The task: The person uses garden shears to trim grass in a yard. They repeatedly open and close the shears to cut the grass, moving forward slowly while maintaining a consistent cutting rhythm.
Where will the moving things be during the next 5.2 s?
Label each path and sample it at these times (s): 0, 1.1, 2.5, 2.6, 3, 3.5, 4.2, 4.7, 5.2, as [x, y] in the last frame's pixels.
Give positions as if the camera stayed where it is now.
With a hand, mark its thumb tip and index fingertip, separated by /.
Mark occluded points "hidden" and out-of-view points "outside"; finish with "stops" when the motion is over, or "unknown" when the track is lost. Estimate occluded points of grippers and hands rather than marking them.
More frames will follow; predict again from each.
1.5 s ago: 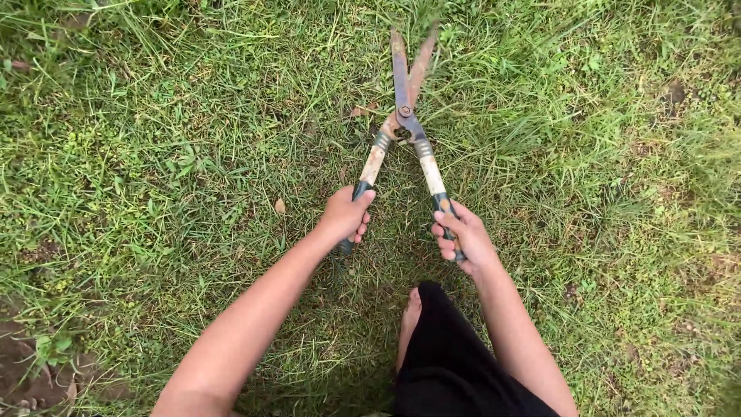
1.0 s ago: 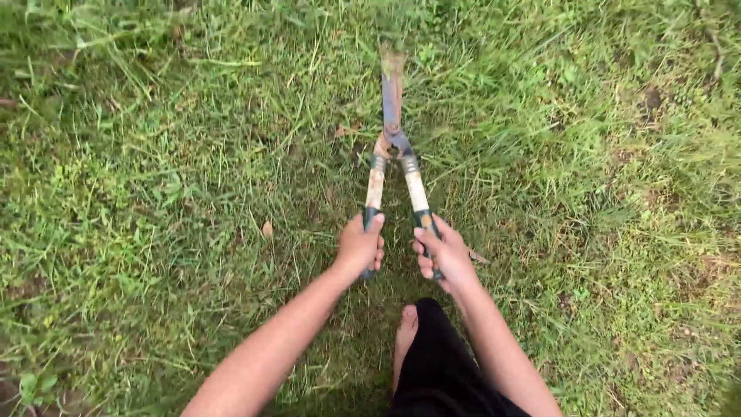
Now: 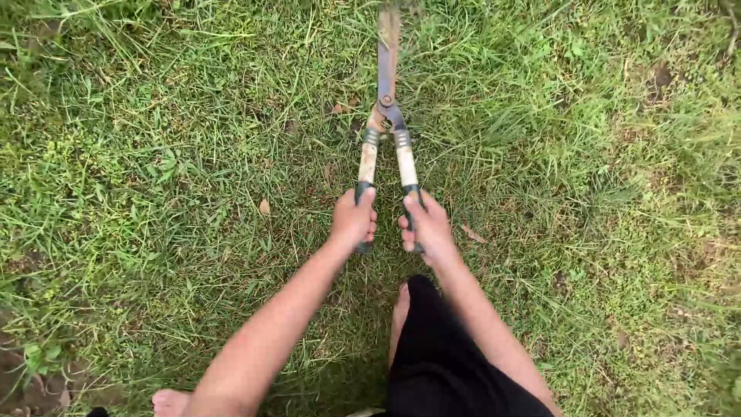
rusty garden shears with white and green handles: [387, 108] [359, 188] [376, 209] [373, 203] [391, 212] [394, 191] [399, 203] [397, 202] [394, 178]
left hand: [368, 190]/[372, 198] [300, 282]/[295, 293] [353, 303]/[351, 311] [370, 299]/[370, 306] [345, 310]/[339, 319] [366, 278]/[364, 286] [389, 297]/[390, 305] [398, 300]/[396, 312] [381, 265]/[382, 273]
right hand: [408, 198]/[409, 189] [426, 290]/[422, 265] [430, 290]/[424, 300] [407, 290]/[402, 300] [447, 304]/[444, 314] [427, 278]/[423, 287] [414, 292]/[408, 303] [428, 296]/[427, 305] [416, 264]/[412, 274]

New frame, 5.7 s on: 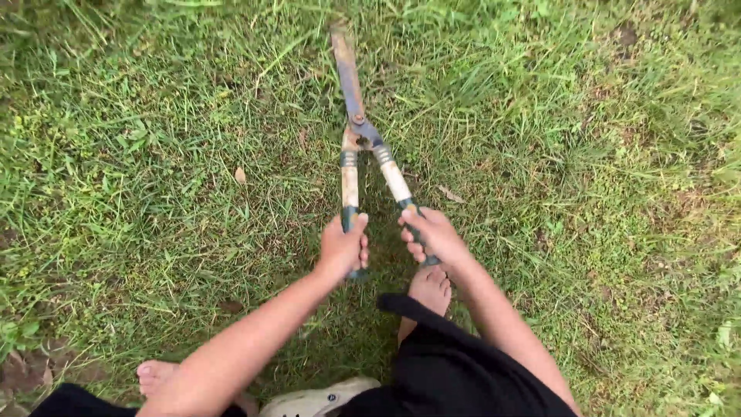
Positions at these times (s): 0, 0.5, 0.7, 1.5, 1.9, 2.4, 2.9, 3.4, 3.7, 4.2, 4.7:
rusty garden shears with white and green handles: [360, 126] [381, 138] [400, 143] [399, 134] [397, 111] [396, 99] [391, 108] [386, 108] [400, 138] [410, 144] [417, 109]
left hand: [362, 215]/[362, 227] [368, 227]/[367, 238] [356, 225]/[355, 232] [393, 220]/[394, 230] [353, 191]/[350, 197] [379, 186]/[380, 195] [383, 198]/[384, 207] [387, 197]/[389, 207] [368, 228]/[365, 239] [374, 225]/[369, 236] [378, 186]/[373, 194]
right hand: [407, 211]/[402, 223] [410, 233]/[408, 242] [429, 237]/[427, 245] [403, 229]/[404, 236] [420, 204]/[422, 210] [399, 193]/[398, 199] [396, 206]/[398, 212] [389, 208]/[389, 215] [420, 243]/[426, 249] [428, 235]/[424, 244] [452, 197]/[442, 193]

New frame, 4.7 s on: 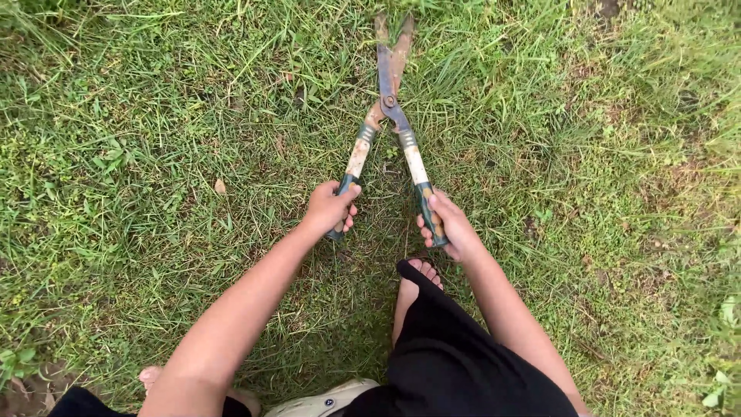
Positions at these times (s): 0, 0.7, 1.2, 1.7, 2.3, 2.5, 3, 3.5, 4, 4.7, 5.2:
rusty garden shears with white and green handles: [389, 108] [396, 124] [387, 133] [383, 130] [389, 96] [392, 88] [390, 94] [403, 91] [398, 71] [345, 93] [385, 75]
left hand: [355, 188]/[352, 196] [369, 203]/[367, 213] [342, 211]/[338, 220] [364, 218]/[363, 224] [347, 175]/[344, 181] [363, 172]/[360, 176] [374, 179]/[373, 186] [364, 165]/[363, 174] [382, 158]/[379, 165] [347, 192]/[347, 210] [369, 162]/[367, 170]
right hand: [430, 195]/[422, 190] [433, 216]/[435, 197] [431, 220]/[423, 231] [400, 221]/[392, 232] [421, 186]/[410, 196] [430, 175]/[418, 186] [420, 178]/[411, 195] [450, 172]/[442, 189] [414, 160]/[404, 175] [401, 188]/[393, 203] [427, 163]/[416, 176]

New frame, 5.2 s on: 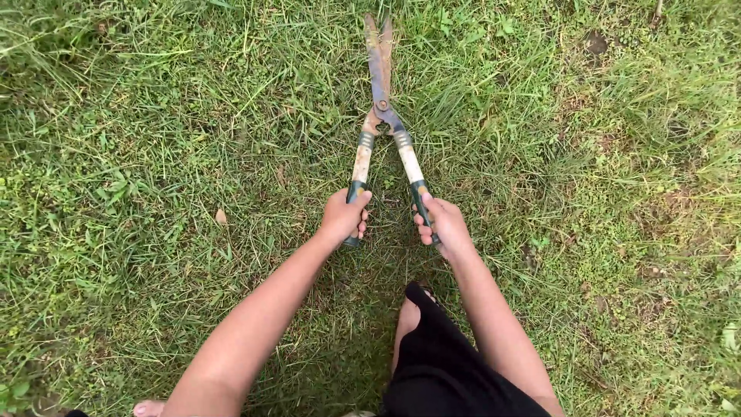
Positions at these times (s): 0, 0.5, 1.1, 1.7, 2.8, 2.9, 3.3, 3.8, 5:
rusty garden shears with white and green handles: [383, 111] [386, 70] [378, 58] [394, 137] [396, 101] [393, 102] [393, 195] [425, 232] [432, 223]
left hand: [368, 193]/[366, 201] [374, 151]/[372, 162] [369, 140]/[370, 150] [361, 219]/[359, 228] [375, 181]/[372, 190] [377, 185]/[375, 195] [333, 283]/[325, 291] [374, 311]/[368, 317] [390, 299]/[389, 320]
right hand: [425, 195]/[414, 207] [427, 149]/[419, 165] [393, 145]/[385, 157] [427, 229]/[417, 239] [412, 187]/[405, 198] [410, 192]/[409, 202] [446, 304]/[448, 318] [476, 329]/[472, 350] [485, 299]/[479, 314]

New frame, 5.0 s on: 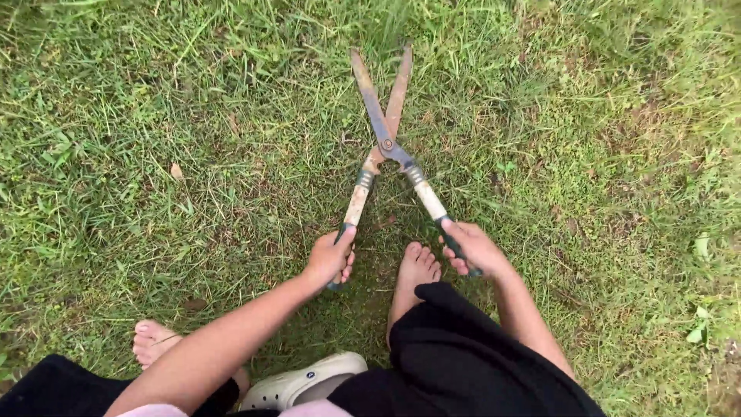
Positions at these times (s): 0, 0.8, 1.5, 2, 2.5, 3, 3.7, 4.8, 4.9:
rusty garden shears with white and green handles: [387, 149] [384, 156] [374, 126] [371, 134] [379, 143] [360, 133] [381, 137] [371, 124] [371, 113]
left hand: [350, 228]/[351, 249] [329, 224]/[329, 239] [355, 207]/[360, 226] [332, 212]/[337, 231] [338, 227]/[343, 245] [339, 215]/[346, 233] [333, 207]/[330, 230] [330, 200]/[332, 219] [334, 191]/[336, 209]
right hand: [445, 221]/[441, 238] [440, 228]/[434, 247] [412, 209]/[405, 225] [431, 209]/[428, 224] [426, 229]/[421, 244] [403, 212]/[400, 227] [424, 221]/[421, 234] [406, 210]/[399, 223] [399, 200]/[392, 212]

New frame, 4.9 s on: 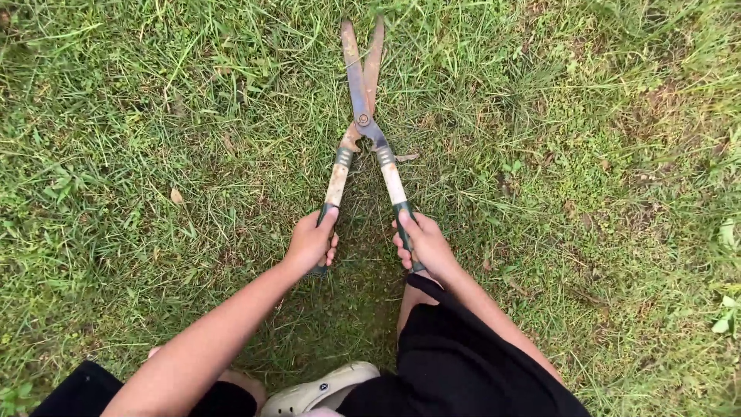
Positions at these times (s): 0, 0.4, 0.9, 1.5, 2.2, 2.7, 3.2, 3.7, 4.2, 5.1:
rusty garden shears with white and green handles: [364, 125] [371, 118] [361, 142] [366, 124] [351, 135] [392, 125] [389, 116] [387, 126] [390, 120] [363, 90]
left hand: [333, 210]/[338, 228] [362, 203]/[368, 219] [348, 229]/[354, 246] [343, 207]/[348, 223] [333, 229]/[339, 247] [352, 202]/[350, 221] [354, 196]/[355, 212] [364, 206]/[367, 223] [345, 202]/[343, 216] [344, 176]/[344, 189]
right hand: [401, 213]/[395, 224] [399, 206]/[389, 218] [403, 224]/[395, 238] [404, 207]/[395, 220] [401, 226]/[400, 238] [426, 216]/[418, 227] [424, 203]/[415, 214] [431, 205]/[420, 222] [441, 204]/[430, 221] [395, 176]/[391, 189]

